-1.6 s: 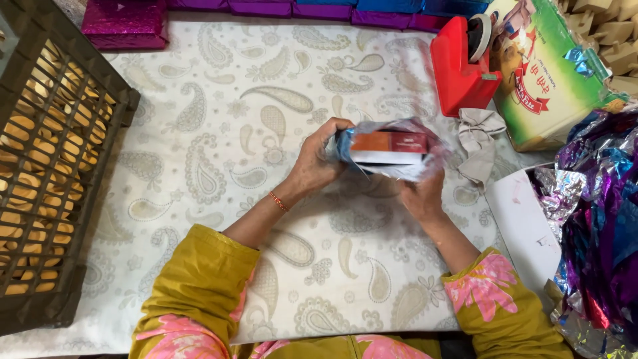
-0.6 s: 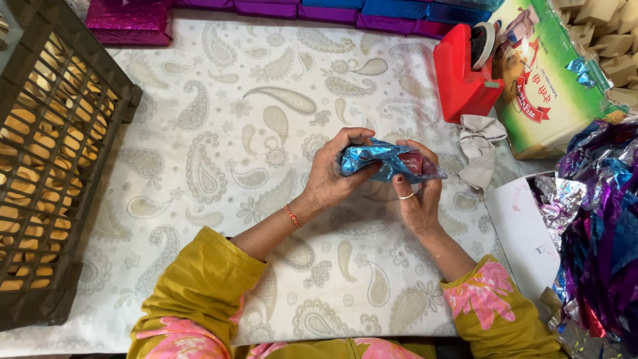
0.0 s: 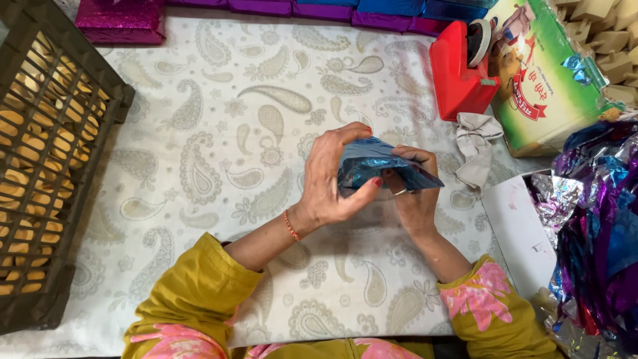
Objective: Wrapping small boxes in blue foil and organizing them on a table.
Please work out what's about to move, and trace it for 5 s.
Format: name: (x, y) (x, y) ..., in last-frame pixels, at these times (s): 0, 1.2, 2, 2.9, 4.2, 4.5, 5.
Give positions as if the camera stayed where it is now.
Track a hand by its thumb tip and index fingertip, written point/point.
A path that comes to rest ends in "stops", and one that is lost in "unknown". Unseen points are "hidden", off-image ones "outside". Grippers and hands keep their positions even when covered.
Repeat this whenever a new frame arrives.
left hand: (375, 181)/(365, 134) (361, 182)/(374, 153) (349, 204)/(378, 138) (366, 192)/(369, 154) (371, 166)/(361, 145) (371, 167)/(362, 146) (372, 171)/(364, 150)
right hand: (384, 172)/(403, 156) (382, 177)/(400, 159) (379, 175)/(398, 155) (387, 175)/(402, 157) (404, 173)/(418, 169) (402, 175)/(413, 169) (403, 172)/(430, 148)

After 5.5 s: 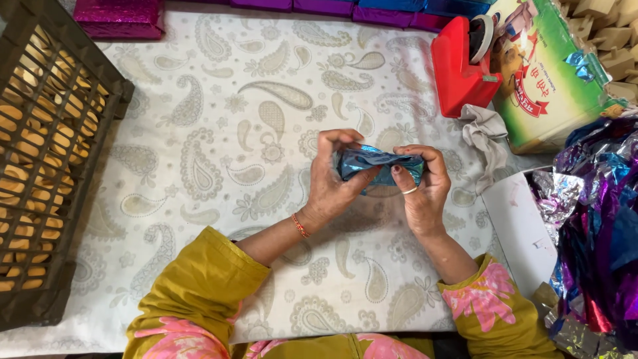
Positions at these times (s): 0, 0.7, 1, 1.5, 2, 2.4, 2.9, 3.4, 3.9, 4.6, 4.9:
small box in blue foil: (380, 166) (382, 164) (382, 164) (381, 166) (382, 168) (381, 169) (382, 169) (382, 169) (377, 174) (376, 178) (379, 172)
left hand: (377, 168)/(350, 139) (378, 171)/(361, 166) (366, 167)/(364, 162) (365, 171)/(376, 150) (357, 171)/(377, 151) (365, 170)/(375, 143) (367, 164)/(371, 145) (367, 159)/(372, 141) (360, 168)/(379, 163) (367, 160)/(364, 151) (365, 159)/(365, 146)
right hand: (394, 168)/(407, 153) (395, 170)/(406, 153) (394, 171)/(405, 155) (395, 171)/(404, 154) (392, 175)/(402, 160) (385, 180)/(407, 155) (391, 188)/(425, 149) (382, 194)/(412, 151) (403, 176)/(405, 168) (392, 161)/(395, 155) (382, 189)/(396, 133)

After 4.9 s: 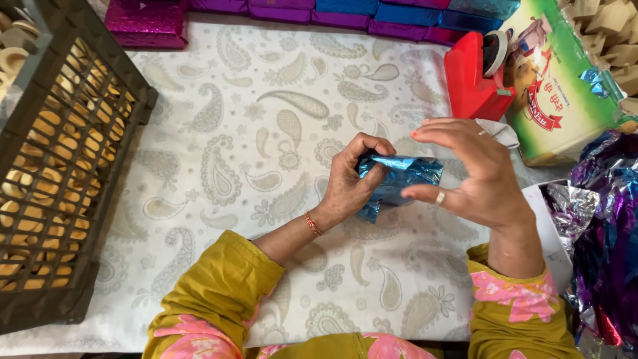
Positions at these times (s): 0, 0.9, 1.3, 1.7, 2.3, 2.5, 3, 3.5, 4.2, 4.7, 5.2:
left hand: (383, 165)/(384, 153) (379, 167)/(384, 165) (382, 166)/(384, 168) (381, 166)/(386, 158) (388, 160)/(390, 141) (389, 160)/(391, 138) (381, 165)/(392, 142) (390, 174)/(401, 174) (389, 165)/(401, 141) (385, 162)/(393, 149) (378, 164)/(381, 163)
right hand: (404, 195)/(420, 140) (428, 167)/(425, 163) (410, 176)/(421, 167) (402, 177)/(411, 160) (403, 187)/(415, 135) (405, 174)/(413, 134) (413, 174)/(410, 154) (414, 173)/(413, 154) (411, 170)/(417, 155) (402, 175)/(414, 157) (414, 176)/(417, 172)

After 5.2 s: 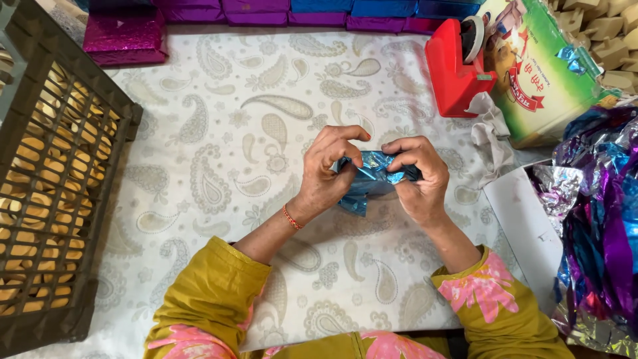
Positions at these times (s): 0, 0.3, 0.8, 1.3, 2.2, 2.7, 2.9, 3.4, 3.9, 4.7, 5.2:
left hand: (354, 161)/(355, 161) (355, 160)/(355, 163) (351, 159)/(353, 161) (367, 172)/(363, 142) (353, 157)/(360, 153) (355, 159)/(359, 151) (366, 167)/(359, 153) (363, 167)/(363, 151) (362, 166)/(361, 153) (357, 166)/(364, 157) (355, 170)/(362, 160)
right hand: (391, 170)/(393, 166) (398, 170)/(390, 166) (368, 176)/(389, 160) (371, 168)/(392, 145) (394, 157)/(395, 151) (378, 174)/(386, 152) (377, 169)/(385, 154) (388, 160)/(397, 151) (389, 166)/(397, 139) (460, 104)/(459, 101) (494, 62)/(494, 67)

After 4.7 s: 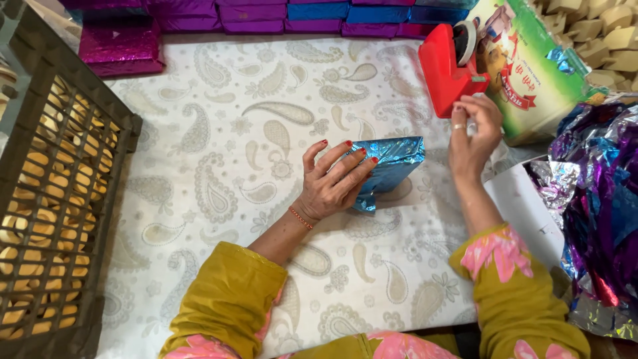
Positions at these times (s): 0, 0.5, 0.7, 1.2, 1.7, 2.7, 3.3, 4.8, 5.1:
right hand: (460, 107)/(459, 104) (486, 67)/(487, 71) (495, 71)/(509, 73) (498, 98)/(509, 90) (475, 69)/(479, 75) (477, 75)/(479, 75) (476, 89)/(483, 86) (476, 93)/(475, 96) (488, 91)/(483, 95)

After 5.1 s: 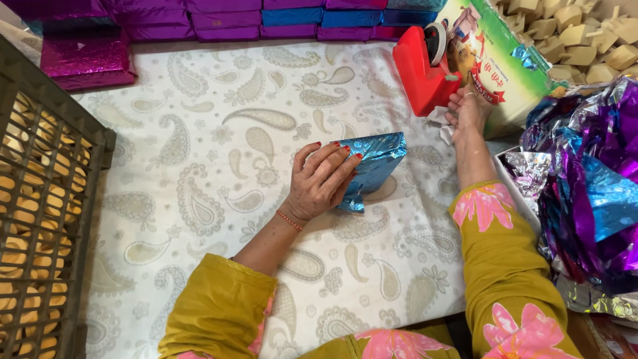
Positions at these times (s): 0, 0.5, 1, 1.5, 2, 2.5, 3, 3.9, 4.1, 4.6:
strip of clear tape: hidden hidden (453, 86) (455, 85) (458, 84) (391, 153) (377, 156) (377, 154) (377, 153) hidden
right hand: (463, 86)/(459, 91) (471, 62)/(452, 90) (452, 89)/(450, 91) (454, 86)/(452, 91) (466, 86)/(459, 91) (396, 158)/(393, 164) (383, 161)/(388, 172) (380, 167)/(389, 181) (377, 166)/(382, 184) (397, 173)/(399, 181)

